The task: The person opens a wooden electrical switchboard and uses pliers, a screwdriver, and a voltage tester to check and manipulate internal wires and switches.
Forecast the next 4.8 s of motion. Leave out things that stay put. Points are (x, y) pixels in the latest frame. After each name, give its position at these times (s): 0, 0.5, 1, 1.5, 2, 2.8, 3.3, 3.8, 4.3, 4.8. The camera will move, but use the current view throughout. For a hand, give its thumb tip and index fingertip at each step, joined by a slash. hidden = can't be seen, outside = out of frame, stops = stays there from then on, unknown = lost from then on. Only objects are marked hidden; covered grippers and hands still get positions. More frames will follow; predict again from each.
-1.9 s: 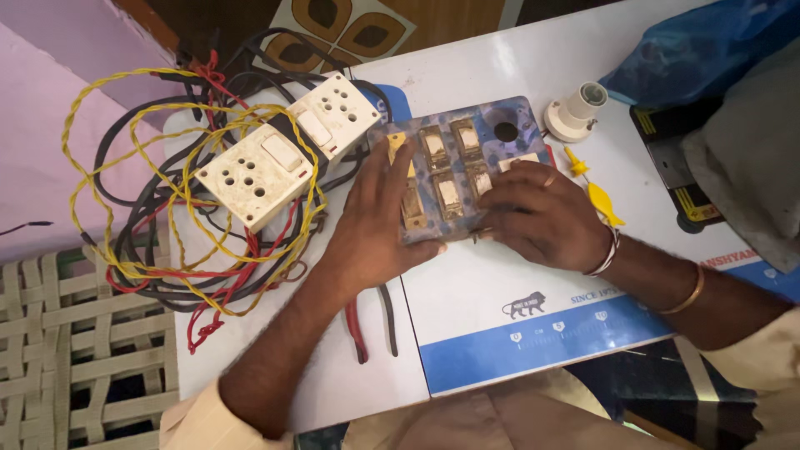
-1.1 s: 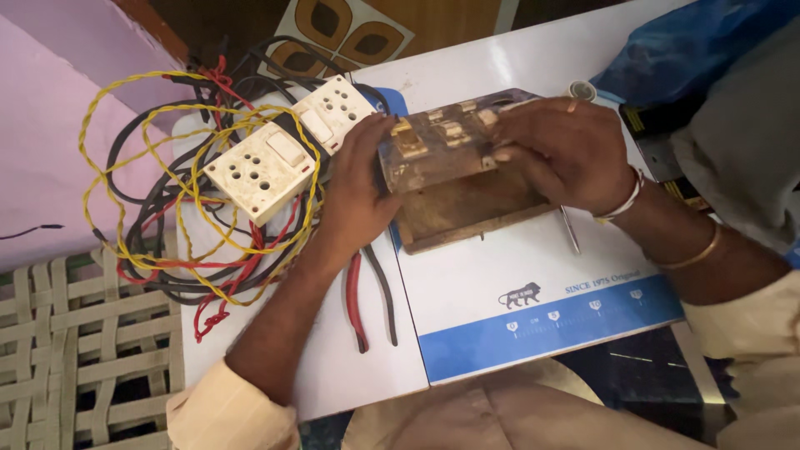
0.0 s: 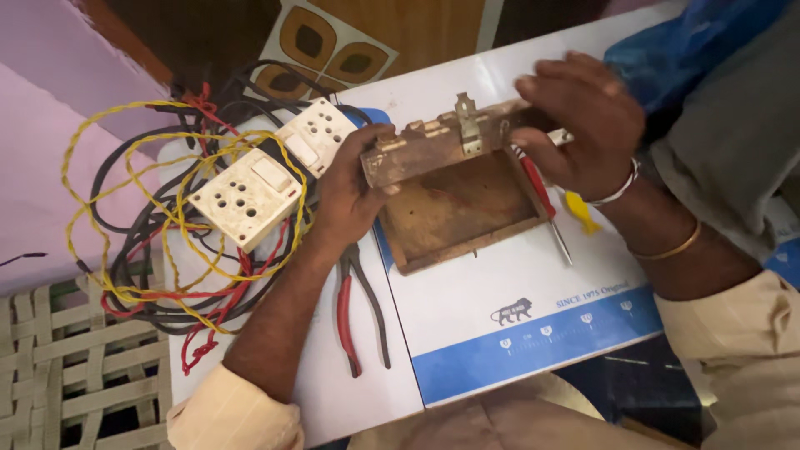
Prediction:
wooden hinged switchboard box: (460, 185) (459, 182) (458, 176) (457, 174) (460, 171) (458, 169) (460, 167) (450, 161) (446, 155) (439, 156)
left hand: (401, 181)/(382, 129) (398, 180)/(383, 129) (386, 168)/(373, 119) (374, 159)/(364, 113) (380, 157)/(371, 112) (378, 153)/(369, 109) (377, 153)/(368, 109) (369, 138)/(357, 95) (365, 153)/(331, 95) (312, 192)/(293, 121)
right hand: (502, 134)/(524, 85) (513, 163)/(531, 137) (525, 118)/(524, 72) (546, 115)/(546, 50) (561, 123)/(566, 89) (479, 90)/(463, 56) (463, 89)/(447, 63) (526, 23)/(494, 24) (513, 75)/(500, 59) (506, 72)/(493, 53)

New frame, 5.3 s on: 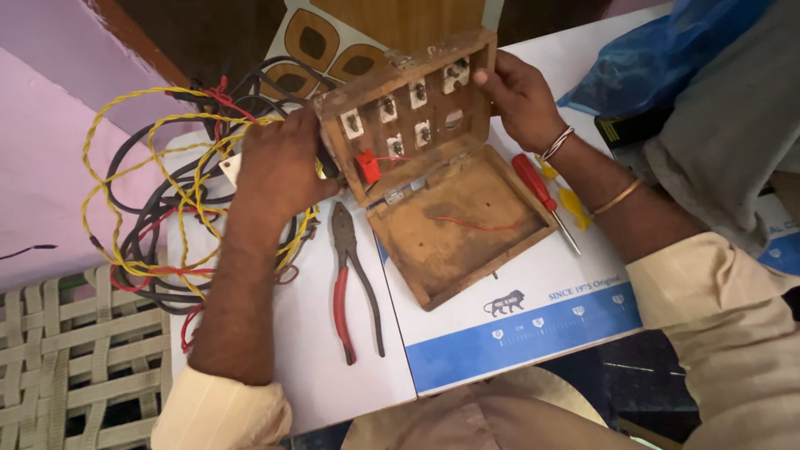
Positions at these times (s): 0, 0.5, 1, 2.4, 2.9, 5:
wooden hinged switchboard box: (435, 172) (433, 172) (433, 171) (457, 192) (441, 185) (428, 157)
white socket box with tangled wires: (265, 169) (278, 161) (271, 159) (254, 182) stops
left hand: (337, 189)/(314, 105) (319, 205)/(291, 109) (314, 201)/(285, 104) (378, 104)/(381, 91) (358, 113)/(359, 83) (446, 279)/(449, 269)
right hand: (481, 74)/(468, 60) (479, 80)/(469, 64) (496, 70)/(484, 49) (522, 262)/(512, 236) (537, 253)/(547, 221) unknown

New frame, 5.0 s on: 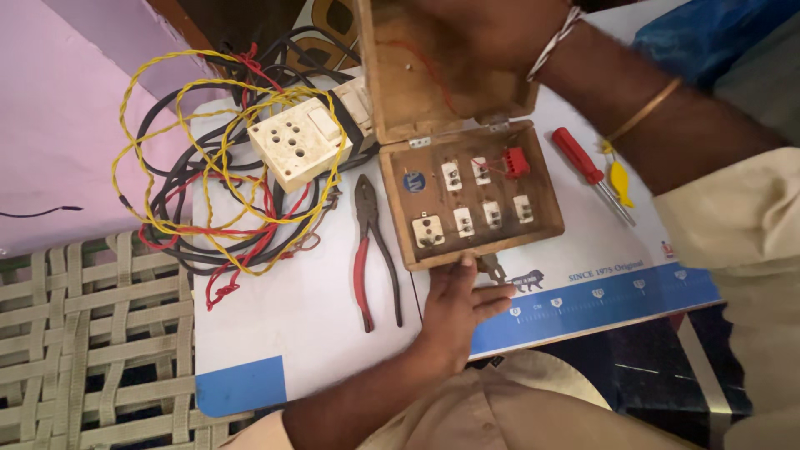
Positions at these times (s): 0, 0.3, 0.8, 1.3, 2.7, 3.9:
wooden hinged switchboard box: (458, 135) (445, 141) stops
left hand: (466, 259)/(469, 251) (479, 267)/(489, 265) (374, 164)/(333, 121) (358, 88)/(318, 30) (361, 91)/(313, 30) (351, 91)/(324, 30)

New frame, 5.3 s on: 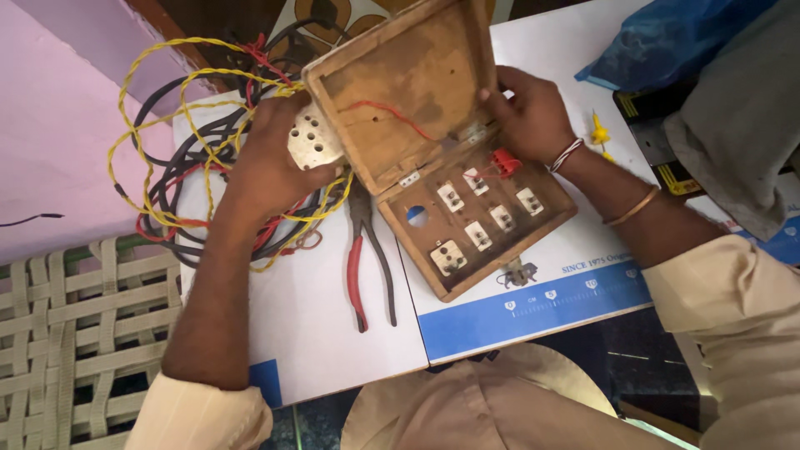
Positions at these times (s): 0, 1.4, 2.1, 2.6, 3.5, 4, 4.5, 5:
wooden hinged switchboard box: (444, 155) (482, 135) (484, 134) (478, 133) (476, 142) (474, 134) (454, 123) (459, 130)
white socket box with tangled wires: (312, 138) (315, 135) (311, 139) (309, 142) (292, 151) (272, 153) stops
left hand: (332, 173)/(303, 96) (354, 173)/(327, 82) (345, 182)/(316, 88) (350, 185)/(306, 86) (384, 152)/(346, 88) (388, 132)/(345, 70) (374, 103)/(340, 41) (374, 110)/(336, 43)
right hand: (483, 92)/(486, 77) (541, 85)/(543, 82) (541, 81)/(539, 78) (535, 83)/(532, 81) (523, 91)/(533, 74) (532, 76)/(533, 51) (513, 76)/(523, 37) (518, 94)/(527, 49)

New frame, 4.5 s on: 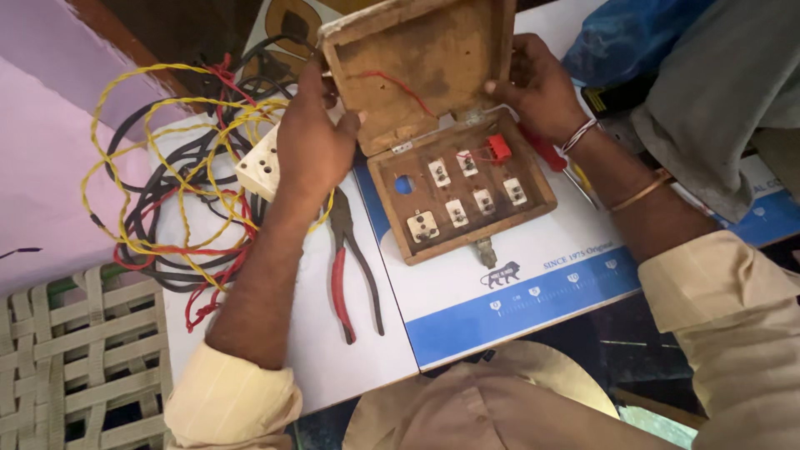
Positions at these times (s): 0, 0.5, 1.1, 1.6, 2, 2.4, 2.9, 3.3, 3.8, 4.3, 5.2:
pliers with red and black handles: (350, 257) (350, 257) (350, 257) (350, 257) (350, 257) (350, 257) (350, 257) (356, 272) (372, 282) (475, 164) (405, 97)
left hand: (360, 115)/(325, 58) (360, 123)/(321, 59) (365, 126)/(322, 65) (363, 124)/(322, 59) (362, 118)/(330, 57) (356, 118)/(325, 51) (364, 117)/(335, 48) (366, 116)/(339, 50) (361, 113)/(332, 44) (365, 114)/(340, 52) (365, 116)/(341, 53)
right hand: (491, 87)/(499, 50) (498, 103)/(504, 61) (522, 139)/(530, 121) (527, 147)/(534, 122) (557, 241)/(544, 173) (553, 232)/(542, 179) (384, 292)/(374, 273) (330, 275)/(325, 246) (354, 280)/(345, 248) (469, 148)/(444, 114) (401, 113)/(407, 59)

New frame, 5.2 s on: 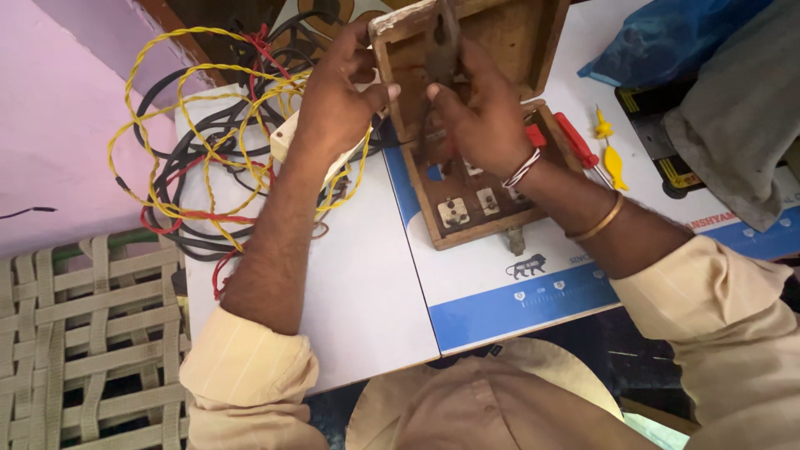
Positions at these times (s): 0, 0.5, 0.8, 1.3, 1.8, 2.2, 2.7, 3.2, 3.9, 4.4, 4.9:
pliers with red and black handles: (440, 75) (449, 81) (467, 81) (481, 84) (492, 78) (489, 85) (486, 89) (483, 97) stops
left hand: (397, 93)/(379, 27) (393, 89)/(374, 23) (396, 89)/(376, 26) (397, 90)/(379, 25) (398, 91)/(379, 25) (398, 91)/(382, 26) (401, 94)/(384, 30) (398, 95)/(383, 23) (398, 92)/(369, 14) (395, 90)/(355, 15) (388, 80)/(358, 12)
right hand: (436, 91)/(446, 36) (453, 83)/(466, 49) (464, 81)/(485, 46) (470, 80)/(493, 55) (496, 62)/(516, 42) (491, 80)/(510, 50) (502, 87)/(515, 44) (513, 102)/(535, 46) (556, 130)/(568, 92) (550, 140)/(556, 108) (527, 108)/(537, 72)

